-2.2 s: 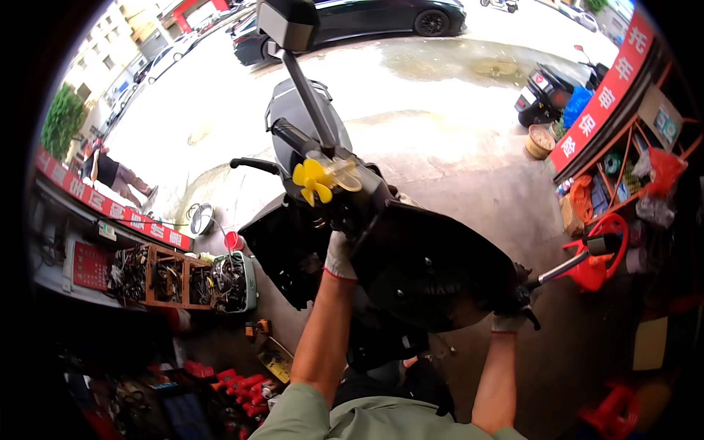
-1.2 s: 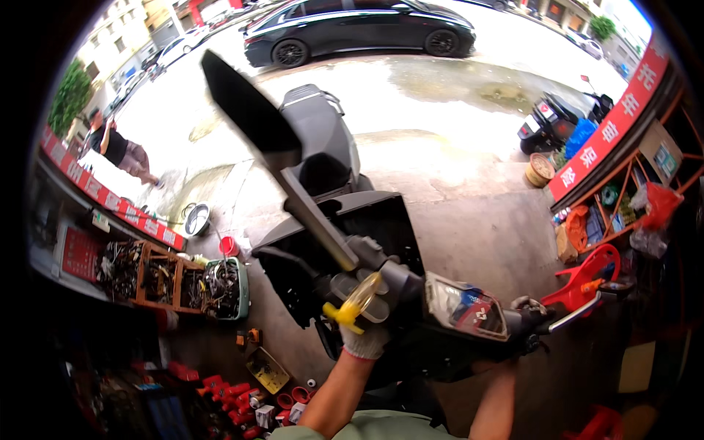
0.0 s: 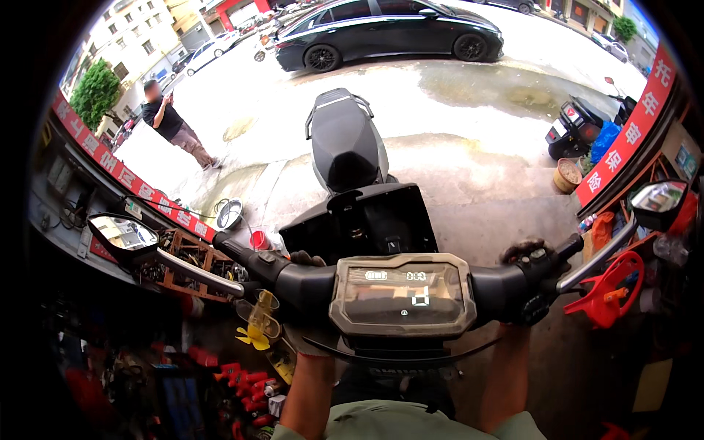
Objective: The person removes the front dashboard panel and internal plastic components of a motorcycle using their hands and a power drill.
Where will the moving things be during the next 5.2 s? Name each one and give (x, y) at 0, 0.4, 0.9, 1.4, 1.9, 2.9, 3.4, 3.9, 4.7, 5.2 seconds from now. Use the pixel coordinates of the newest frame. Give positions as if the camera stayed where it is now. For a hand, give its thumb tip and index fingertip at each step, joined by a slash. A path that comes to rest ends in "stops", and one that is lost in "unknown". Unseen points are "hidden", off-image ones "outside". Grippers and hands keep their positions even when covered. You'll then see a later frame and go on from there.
scooter handlebar assembly with dashboard and mirrors: (401, 302) (357, 245) (337, 201) (371, 182) (353, 164) (355, 152) (348, 152) (342, 146) (333, 147) (321, 164)
left hand: (281, 291)/(296, 257) (247, 253)/(268, 223) (242, 213)/(251, 186) (251, 179)/(255, 149) (258, 171)/(266, 154) (251, 170)/(258, 151) (279, 158)/(272, 144) (285, 167)/(277, 153) (262, 168)/(274, 149) (263, 165)/(274, 149)
right hand: (565, 262)/(548, 249) (550, 186)/(531, 169) (495, 121)/(478, 109) (511, 147)/(497, 134) (536, 139)/(525, 126) (475, 119)/(477, 109) (467, 107)/(461, 104) (458, 94)/(442, 96) (475, 98)/(445, 90) (501, 119)/(449, 97)

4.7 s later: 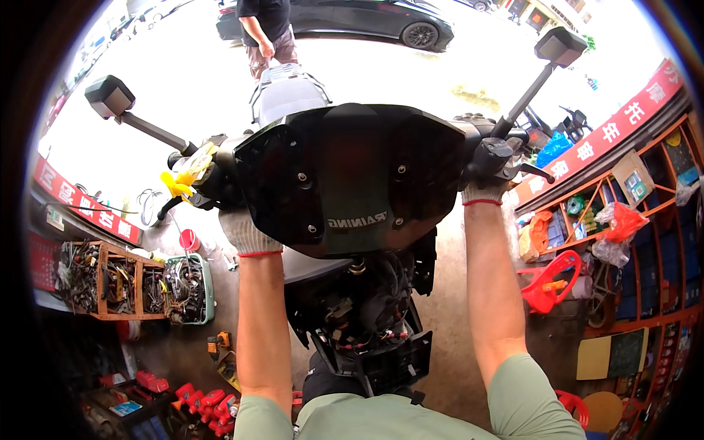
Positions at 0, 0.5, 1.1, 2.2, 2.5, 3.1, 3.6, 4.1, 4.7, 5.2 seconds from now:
scooter handlebar assembly with dashboard and mirrors: (352, 165) (353, 197) (434, 292) (420, 361) (421, 359) (417, 354) (436, 366) (427, 366) (438, 348) (460, 324)
left hand: (230, 182)/(248, 152) (239, 182)/(253, 153) (289, 255)/(360, 218) (357, 361)/(384, 343) (364, 381)/(381, 355) (389, 346)/(389, 349) (399, 360)/(399, 366) (428, 367)/(424, 368) (307, 401)/(302, 396) (303, 397)/(298, 399)
right hand: (529, 144)/(489, 118) (565, 187)/(524, 147) (558, 296)/(554, 282) (486, 344)/(474, 338) (476, 340)/(465, 334) (459, 337)/(453, 329) (521, 352)/(515, 354) (461, 305)/(454, 310) (482, 274)/(477, 284) (468, 261)/(462, 270)

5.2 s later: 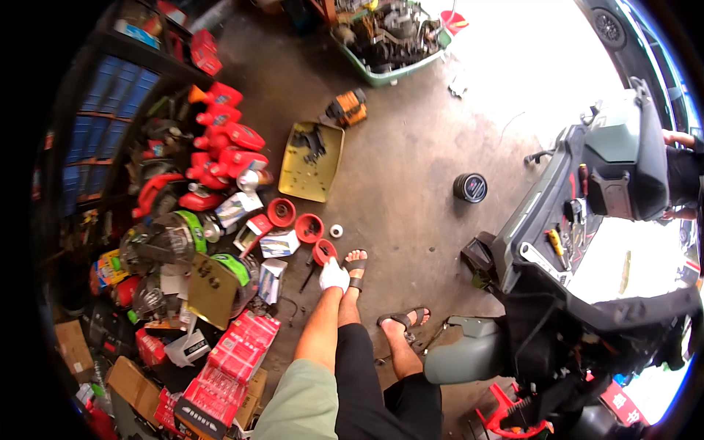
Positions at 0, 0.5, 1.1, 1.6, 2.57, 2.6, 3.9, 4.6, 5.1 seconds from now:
scooter handlebar assembly with dashboard and mirrors: (583, 418) (582, 430) outside hidden hidden hidden hidden hidden hidden
small silver ring cap: (336, 231) (326, 232) (460, 293) (676, 343) (667, 318) (667, 319) (655, 319) (660, 336) (660, 336)
left hand: (344, 268)/(334, 260) (342, 238)/(337, 229) (462, 297)/(457, 279) (669, 352)/(678, 331) (665, 327)/(671, 305) (665, 328)/(671, 305) (667, 314)/(667, 295) (636, 402)/(649, 380) unknown

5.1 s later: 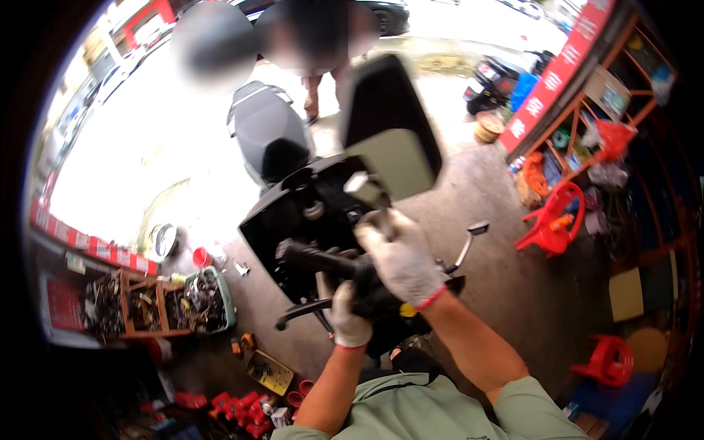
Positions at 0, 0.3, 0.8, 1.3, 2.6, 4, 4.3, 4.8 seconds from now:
scooter handlebar assembly with dashboard and mirrors: (385, 302) (412, 297) (393, 295) (422, 290) (321, 145) (284, 143) (293, 139) (347, 148)
left hand: (350, 285)/(334, 251) (330, 291)/(327, 254) (306, 294)/(318, 262) (304, 283)/(310, 239) (185, 120)/(195, 104) (179, 201)/(183, 172) (164, 195)/(170, 162) (150, 141)/(154, 137)
right hand: (365, 228)/(365, 231) (439, 226)/(433, 212) (446, 286)/(435, 286) (482, 265)/(468, 251) (502, 182)/(484, 170) (431, 62)/(412, 55) (461, 78)/(446, 72) (504, 155)/(494, 144)

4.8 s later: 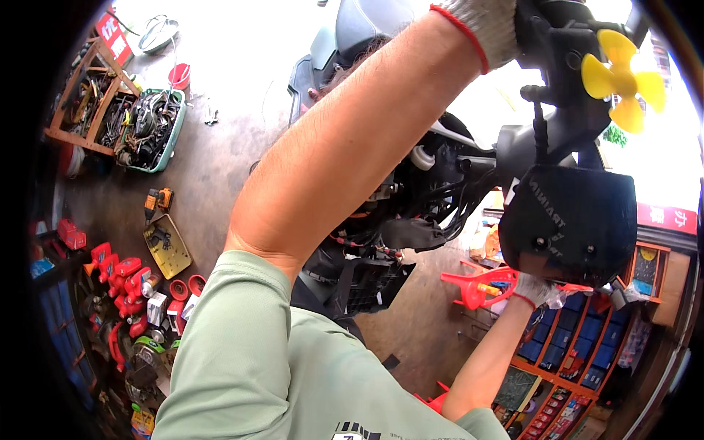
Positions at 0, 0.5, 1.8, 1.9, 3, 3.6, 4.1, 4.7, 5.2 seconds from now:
scooter handlebar assembly with dashboard and mirrors: (561, 192) (523, 123) (539, 120) (536, 125) (532, 97) (527, 96) (503, 86) (495, 83) (494, 86)
right hand: (567, 261)/(564, 245) (577, 256)/(579, 252) (575, 188)/(581, 172) (570, 186)/(573, 168) (578, 167)/(577, 148) (563, 144)/(562, 132) (576, 139)/(573, 126) (576, 152)/(572, 137) (580, 159)/(568, 143)

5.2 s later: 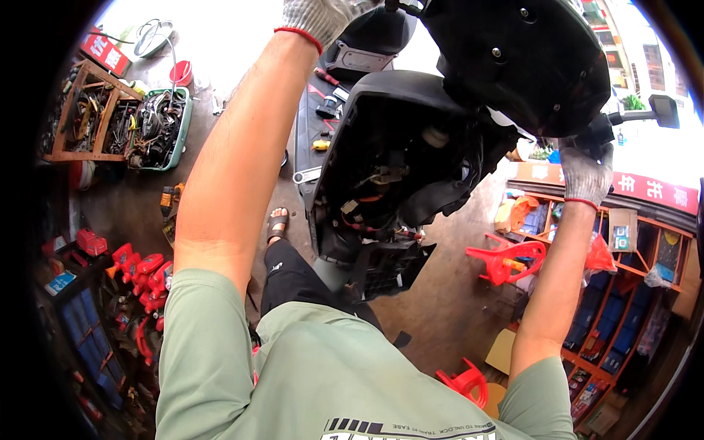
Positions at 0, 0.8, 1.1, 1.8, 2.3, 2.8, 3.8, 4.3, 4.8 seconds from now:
small red bowl: (241, 278) (241, 278) (241, 278) (241, 278) (240, 276) (251, 275) (250, 268) (250, 261) (237, 256)
small dark metal fasteners: hidden hidden hidden (235, 288) (233, 274) (241, 270) (239, 262) (240, 256) hidden
left hand: outside (287, 3)/(323, 7) (233, 199)/(241, 200) (256, 330)/(255, 328) (244, 282)/(241, 290) (253, 284)/(251, 282) (256, 277)/(249, 273) (251, 270)/(249, 267) (246, 274)/(250, 273)
right hand: (608, 139)/(595, 120) (491, 271)/(480, 262) (421, 287)/(417, 290) (330, 332)/(328, 335) (282, 315)/(281, 317) (260, 281)/(262, 277) (252, 266)/(252, 259) (251, 259)/(252, 255) (252, 270)/(253, 267)

